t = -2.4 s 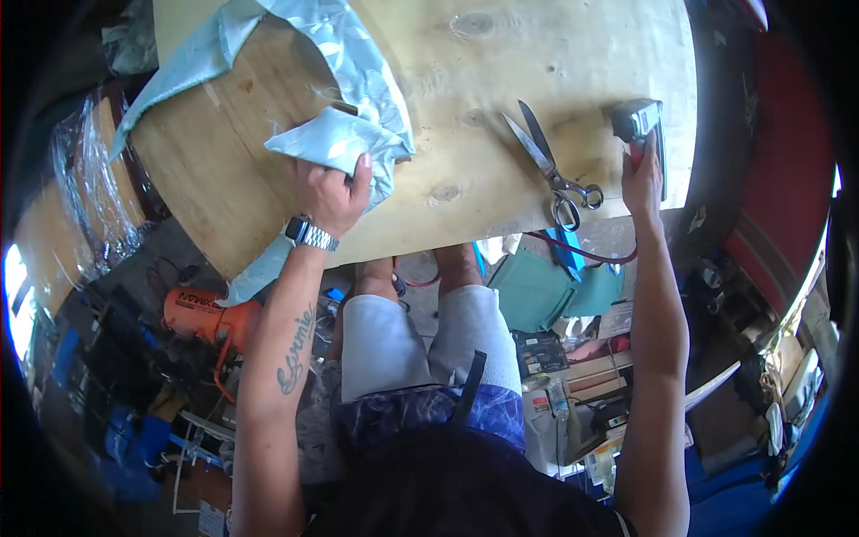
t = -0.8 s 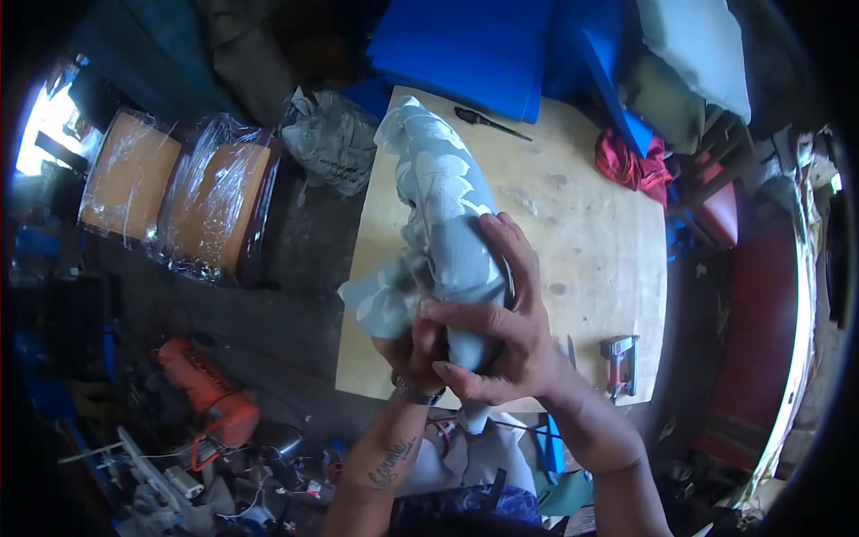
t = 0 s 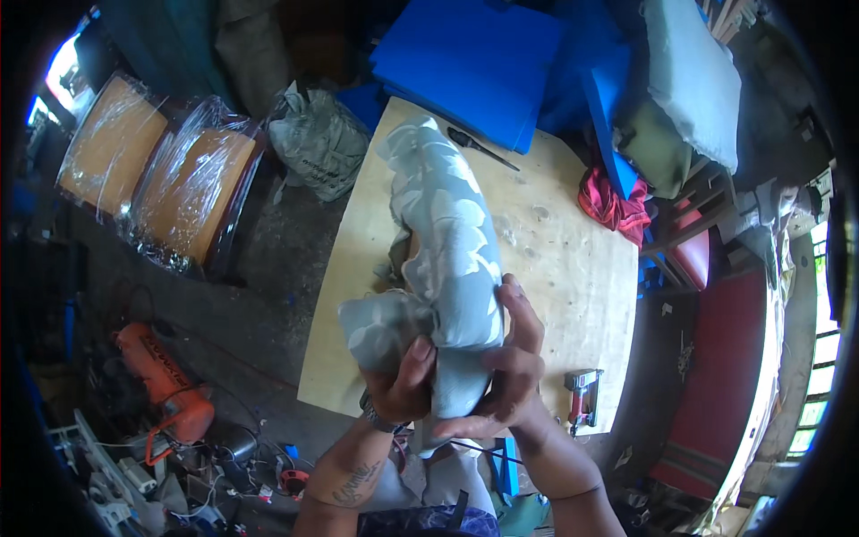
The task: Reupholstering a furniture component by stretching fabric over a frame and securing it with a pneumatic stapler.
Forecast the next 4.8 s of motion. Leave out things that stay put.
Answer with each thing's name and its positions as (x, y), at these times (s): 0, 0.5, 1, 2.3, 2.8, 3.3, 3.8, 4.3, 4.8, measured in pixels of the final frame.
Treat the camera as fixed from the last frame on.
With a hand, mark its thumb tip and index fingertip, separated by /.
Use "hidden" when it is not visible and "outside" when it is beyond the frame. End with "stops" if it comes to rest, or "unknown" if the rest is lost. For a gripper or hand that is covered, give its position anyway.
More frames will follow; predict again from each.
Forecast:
wooden seat panel covered in light blue floral fabric: (443, 268) (444, 240) (468, 218) (420, 290) (410, 294) (393, 300) (401, 302) (395, 303) (393, 303)
red and gray pneumatic stapler: (581, 396) (581, 396) (581, 396) (583, 375) (581, 382) (469, 400) (476, 396) (471, 405) (469, 393)
left hand: (446, 363)/(437, 327) (393, 322)/(395, 280) (381, 301)/(404, 244) (452, 349)/(455, 338) (445, 346)/(448, 332) (440, 349)/(454, 332) stops
right hand: (440, 416)/(476, 350) (446, 399)/(447, 342) (468, 301)/(472, 220) (564, 376)/(588, 365) (554, 393)/(558, 389) (473, 406)/(475, 381) (484, 408)/(485, 390) (474, 415)/(474, 390) (468, 408)/(473, 386)

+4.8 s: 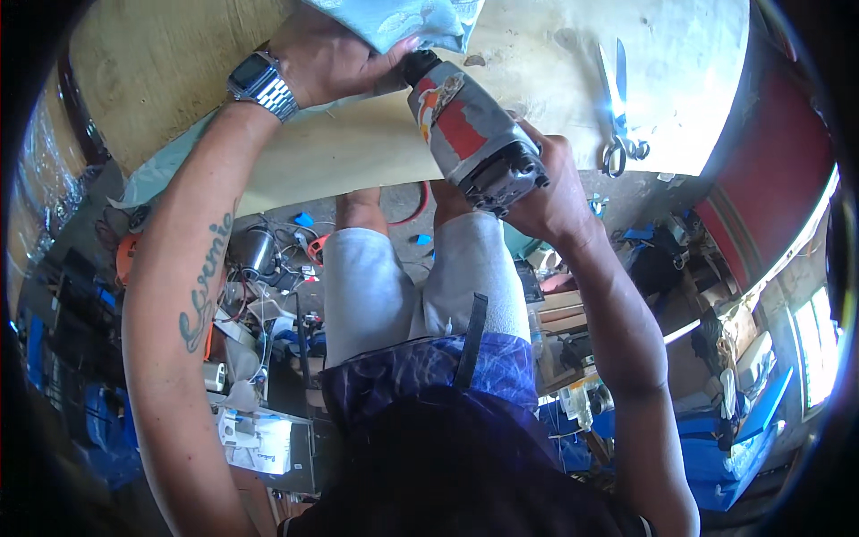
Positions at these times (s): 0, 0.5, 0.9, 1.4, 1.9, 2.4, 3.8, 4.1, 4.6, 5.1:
wooden seat panel covered in light blue floral fabric: (242, 27) (239, 18) outside outside outside outside outside hidden (150, 350) (387, 111)
red and gray pneumatic stapler: (476, 138) (553, 128) (601, 176) (476, 223) (508, 208) (552, 91) (678, 123) stops
left hand: (395, 50)/(411, 7) (351, 34)/(342, 27) (407, 17)/outside (422, 18)/(394, 1) outside outside (206, 229)/(157, 150) unknown
right hand: (476, 187)/(478, 132) (537, 174)/(544, 134) (567, 196)/(569, 189) (463, 255)/(491, 213) (505, 241)/(521, 190) (573, 136)/(569, 95) outside unknown

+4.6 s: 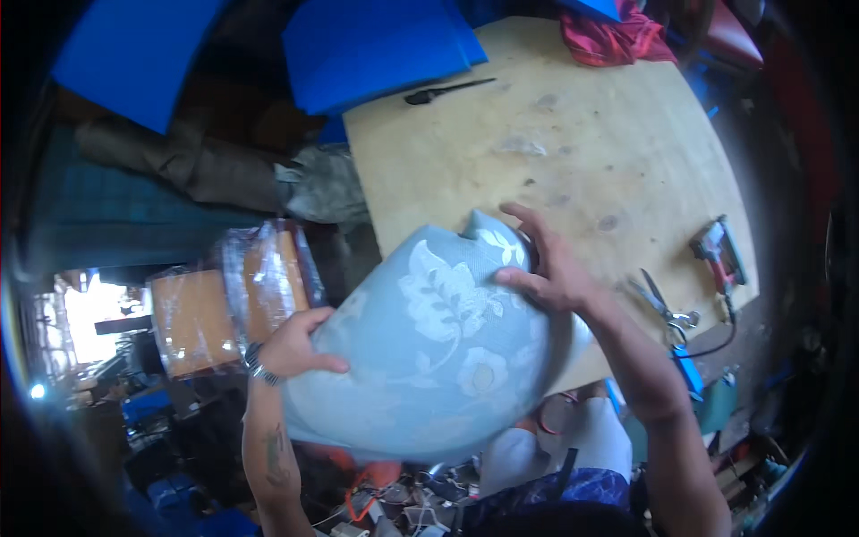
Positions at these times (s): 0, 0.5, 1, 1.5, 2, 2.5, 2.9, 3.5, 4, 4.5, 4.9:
wooden seat panel covered in light blue floral fabric: (423, 349) (509, 332) (524, 321) (527, 322) (535, 329) (521, 330) (517, 314) (524, 327) (550, 395) (485, 281) (515, 263)
left hand: (346, 370)/(342, 328) (532, 287)/(518, 246) (564, 263)/(543, 260) (552, 265)/(536, 245) (526, 250)/(513, 231) (513, 305)/(499, 271) (511, 292)/(505, 269) (460, 274)/(443, 257) (448, 463)/(418, 374) (489, 389)/(477, 357) (520, 372)/(496, 334)
right hand: (496, 293)/(499, 216) (566, 289)/(585, 266) (571, 286)/(585, 269) (569, 283)/(582, 269) (610, 329)/(619, 318) (563, 354)/(582, 324) (497, 329)/(504, 295) (617, 364)/(624, 358) (652, 395)/(621, 366) (602, 307)/(593, 302) (667, 335)/(675, 310)

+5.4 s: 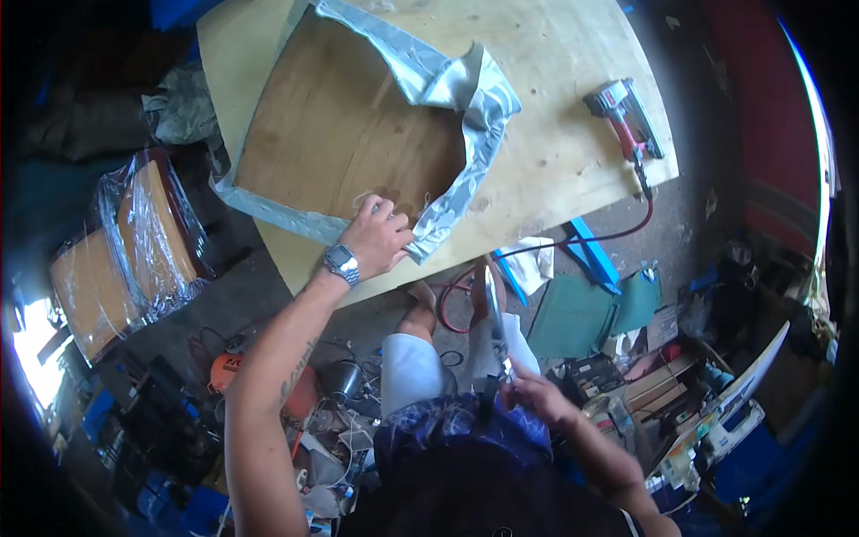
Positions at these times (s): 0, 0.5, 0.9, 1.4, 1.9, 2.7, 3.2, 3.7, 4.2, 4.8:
wooden seat panel covered in light blue floral fabric: (365, 134) (366, 157) (365, 179) (356, 203) (333, 208) (359, 243) (366, 233) (381, 234) (377, 222) (429, 265)
large metal scissors: (499, 342) (484, 312) (470, 261) (447, 234) (438, 227) (469, 230) (456, 201) (437, 210) (460, 201) (479, 223)
left hand: (403, 247)/(412, 226) (405, 242)/(403, 238) (419, 242)/(413, 236) (414, 229)/(407, 227) (416, 228)/(414, 226) (437, 219)/(434, 217) (463, 221)/(457, 217) (450, 215)/(442, 212) (467, 214)/(458, 209) (405, 320)/(395, 311)
right hand: (518, 387)/(502, 356) (472, 359)/(481, 333) (492, 295)/(502, 260) (480, 261)/(478, 232) (477, 247)/(468, 225) (471, 265)/(475, 220) (484, 244)/(491, 207) (470, 243)/(478, 210) (494, 221)/(483, 201) (500, 262)/(506, 244)

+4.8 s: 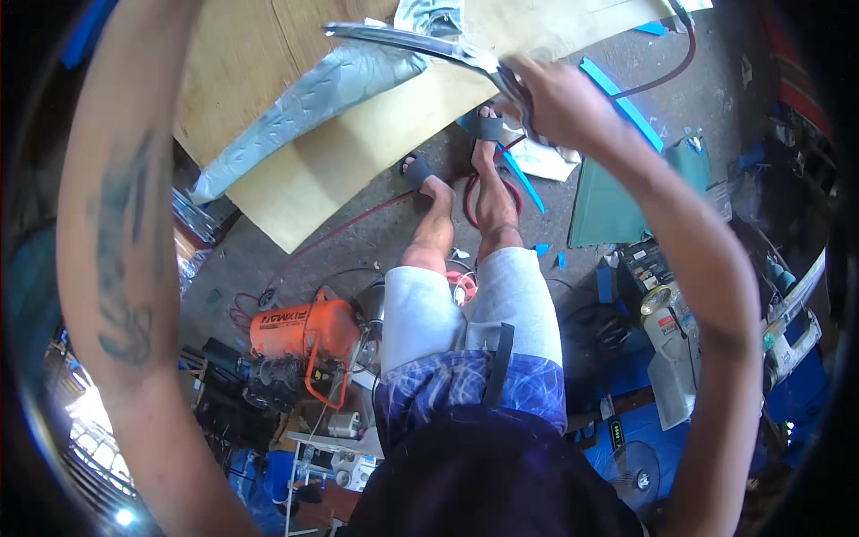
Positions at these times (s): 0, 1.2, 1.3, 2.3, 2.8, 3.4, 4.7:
wooden seat panel covered in light blue floral fabric: (289, 54) (244, 6) (238, 5) (236, 13) (236, 7) outside hidden
large metal scissors: (463, 55) (429, 178) (434, 184) (394, 108) (394, 81) outside outside
left hand: (264, 219)/(251, 203) (345, 46)/(339, 42) (333, 48)/(326, 44) (317, 65)/(310, 59) (328, 67)/(318, 61) (382, 91)/(372, 15) (152, 333)/(154, 277)
right hand: (511, 101)/(512, 72) (464, 257)/(419, 233) (470, 249)/(414, 227) (423, 178)/(383, 169) (438, 143)/(399, 147) (536, 53)/(553, 36) unknown

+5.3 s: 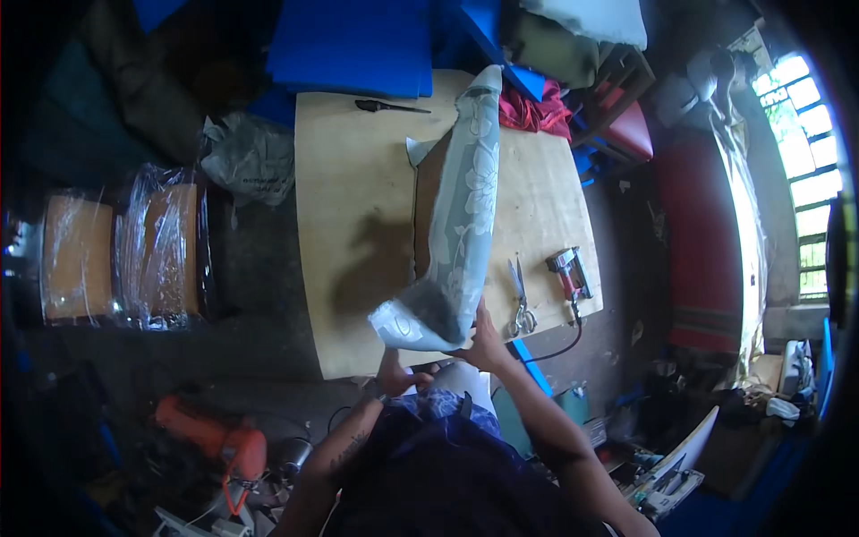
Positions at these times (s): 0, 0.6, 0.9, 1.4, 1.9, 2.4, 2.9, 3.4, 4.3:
wooden seat panel covered in light blue floral fabric: (450, 228) (426, 256) (493, 363) (508, 354) (516, 344) (517, 337) (527, 334) (531, 327) (530, 311)
left hand: (428, 375)/(414, 332) (409, 336)/(383, 290) (521, 408)/(493, 356) (518, 350)/(511, 333) (534, 335)/(526, 318) (521, 334)/(515, 327) (517, 332)/(510, 320) (533, 333)/(527, 323) (541, 334)/(528, 331)
right hand: (450, 342)/(471, 294) (452, 274)/(429, 259) (525, 352)/(512, 322) (538, 352)/(513, 320) (499, 307)/(490, 297) (556, 300)/(558, 286) (540, 355)/(538, 344) (538, 353)/(544, 339) (540, 335)/(552, 315)

